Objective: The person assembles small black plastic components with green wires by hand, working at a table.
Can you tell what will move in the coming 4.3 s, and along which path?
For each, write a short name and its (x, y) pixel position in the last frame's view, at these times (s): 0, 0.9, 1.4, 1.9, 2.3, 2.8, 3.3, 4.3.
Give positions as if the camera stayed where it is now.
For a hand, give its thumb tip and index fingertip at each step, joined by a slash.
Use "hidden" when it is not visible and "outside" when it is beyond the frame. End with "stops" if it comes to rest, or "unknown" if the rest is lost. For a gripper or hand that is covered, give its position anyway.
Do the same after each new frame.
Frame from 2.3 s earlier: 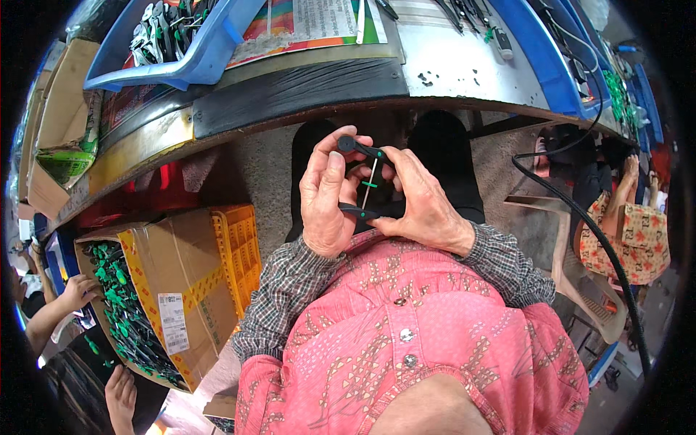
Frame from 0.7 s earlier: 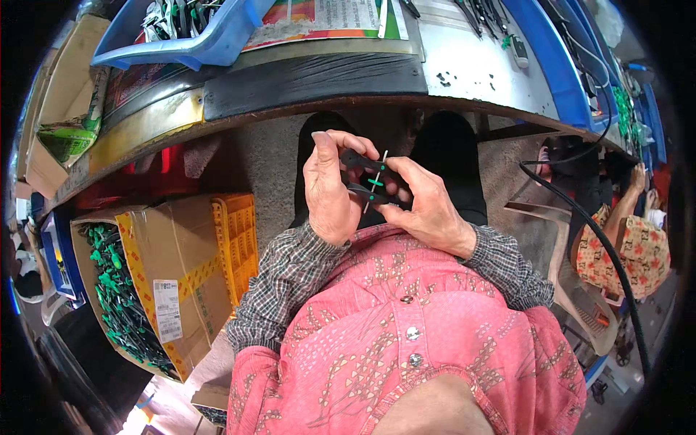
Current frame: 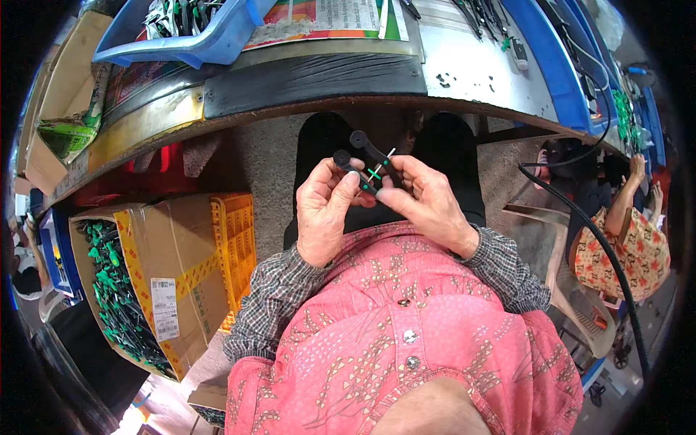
black plastic drawing compass with green thumbwheel: (374, 175) (369, 183) (366, 185) (366, 184) (362, 188) (361, 189) (363, 192) (379, 195)
left hand: (353, 174)/(359, 167) (354, 172)/(364, 161) (352, 170)/(362, 163) (353, 162)/(361, 159) (354, 158)/(357, 167) (355, 159)/(362, 167) (355, 161)/(364, 168) (372, 169)/(373, 176)
right hand: (384, 194)/(384, 169) (387, 186)/(382, 192) (386, 186)/(380, 192) unknown

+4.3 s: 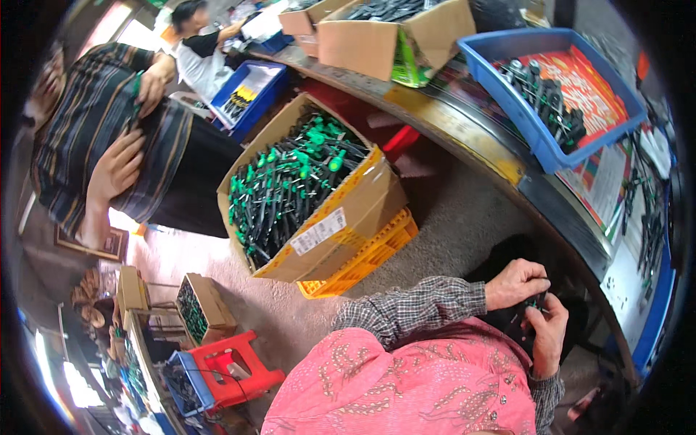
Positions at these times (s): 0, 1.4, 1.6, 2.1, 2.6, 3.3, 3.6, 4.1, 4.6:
left hand: (546, 285)/(541, 290) (545, 277)/(544, 285) (545, 275)/(543, 285) (545, 274)/(543, 284) (544, 275)/(544, 284) (545, 273)/(544, 282) (545, 272)/(544, 281) (541, 268)/(545, 275) (520, 309)/(520, 303)
right hand: (531, 308)/(531, 306) (530, 300)/(525, 308) (532, 299)/(527, 302) (537, 292)/(526, 300) (533, 295)/(524, 302) (538, 294)/(528, 296) (532, 299)/(525, 299) (525, 307)/(523, 304) (530, 304)/(527, 303)

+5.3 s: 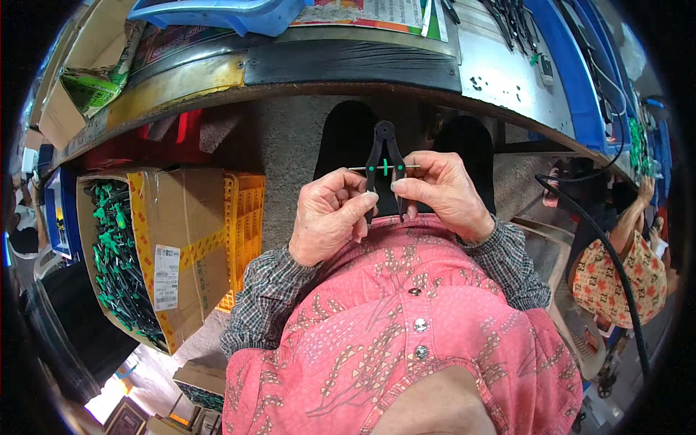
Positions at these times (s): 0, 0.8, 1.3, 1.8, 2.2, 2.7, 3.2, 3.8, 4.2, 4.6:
black plastic drawing compass with green thumbwheel: (385, 167) (383, 165) (382, 173) (381, 172) (380, 173) (375, 180) (376, 177) (380, 181) (381, 181) (373, 177)
left hand: (371, 196)/(370, 192) (372, 179)/(369, 156) (370, 187)/(370, 166) (365, 188)/(367, 165) (365, 184)/(364, 163) (366, 159)/(367, 152) (367, 146)/(375, 145) (371, 147)/(382, 146) (371, 143)/(379, 143) (364, 147)/(370, 136)
right hand: (396, 183)/(397, 186) (395, 179)/(396, 183) (397, 189)/(393, 187) (397, 188)/(395, 189) (396, 187)/(394, 188) (392, 192)/(389, 193) (393, 197)/(375, 189) (414, 209)/(363, 196) (388, 213)/(364, 196) (378, 200)/(372, 199)

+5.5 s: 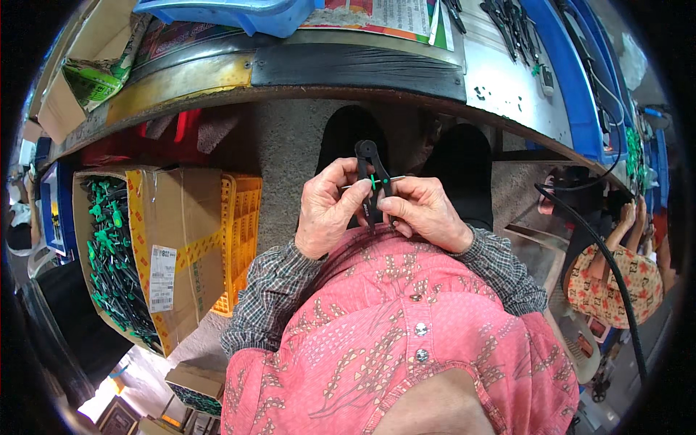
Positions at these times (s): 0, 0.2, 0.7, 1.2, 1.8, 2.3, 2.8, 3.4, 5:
left hand: (367, 184)/(370, 170) (367, 184)/(370, 171) (367, 185)/(371, 171) (366, 183)/(371, 169) (362, 183)/(368, 168) (361, 150)/(364, 149) (366, 151)/(371, 149) (368, 154)/(373, 151) (366, 202)/(367, 192)
right hand: (384, 202)/(379, 209) (384, 202)/(381, 210) (387, 202)/(384, 211) (393, 202)/(390, 213) (392, 201)/(390, 213) (388, 203)/(380, 205) (412, 199)/(359, 206) (399, 224)/(363, 207) (388, 198)/(385, 204)

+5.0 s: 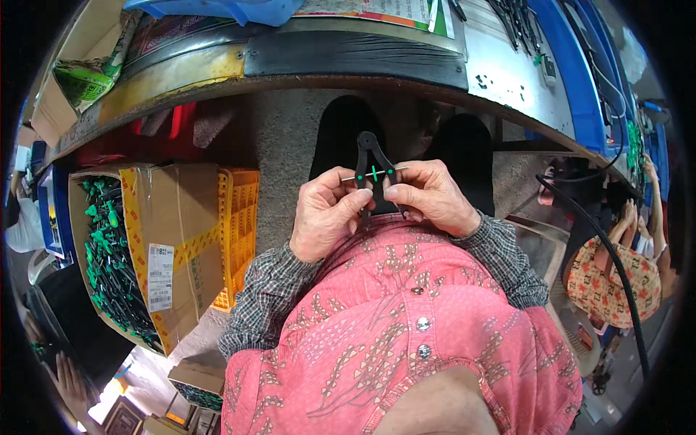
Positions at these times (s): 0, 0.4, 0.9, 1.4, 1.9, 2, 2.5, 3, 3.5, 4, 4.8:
left hand: (366, 194)/(366, 184) (365, 194)/(366, 185) (355, 199)/(357, 190) (348, 197)/(350, 189) (352, 192)/(353, 183) (353, 193)/(354, 184) (350, 191)/(354, 182) (353, 182)/(354, 161) (355, 156)/(360, 144) (357, 158)/(361, 149) (355, 151)/(364, 146)
right hand: (388, 189)/(384, 196) (393, 192)/(392, 201) (395, 195)/(398, 205) (396, 191)/(398, 201) (390, 190)/(397, 205) (390, 186)/(398, 201) (389, 184)/(395, 199) (389, 189)/(390, 196) (391, 181)/(389, 189) (391, 181)/(389, 186) (420, 176)/(356, 187)

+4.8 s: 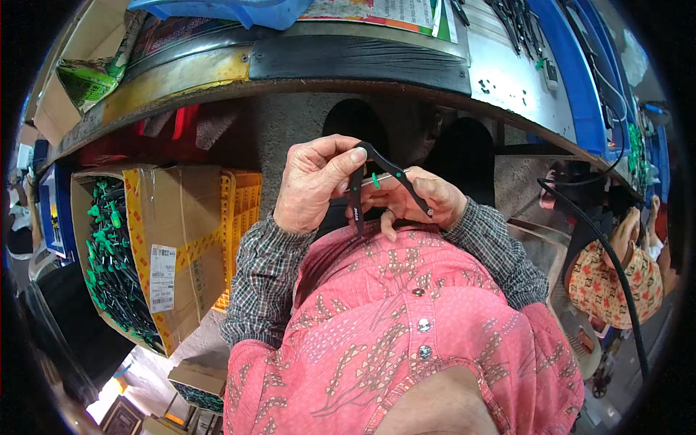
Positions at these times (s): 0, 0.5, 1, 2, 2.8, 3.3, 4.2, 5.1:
black plastic drawing compass with green thumbwheel: (375, 181) (374, 180) (374, 176) (370, 174) (363, 163) (361, 165) (360, 168) (357, 176)
left hand: (359, 154)/(368, 149) (358, 148)/(366, 145) (358, 144)/(365, 141) (354, 154)/(359, 142) (336, 144)/(351, 130) (332, 146)/(351, 134) (334, 147)/(351, 139) (333, 144)/(356, 144)
right hand: (424, 179)/(359, 190) (412, 186)/(357, 189) (388, 186)/(360, 188) (385, 180)/(379, 206) (367, 215)/(382, 153) (366, 209)/(381, 160) (366, 206)/(378, 170) (383, 187)/(350, 200)

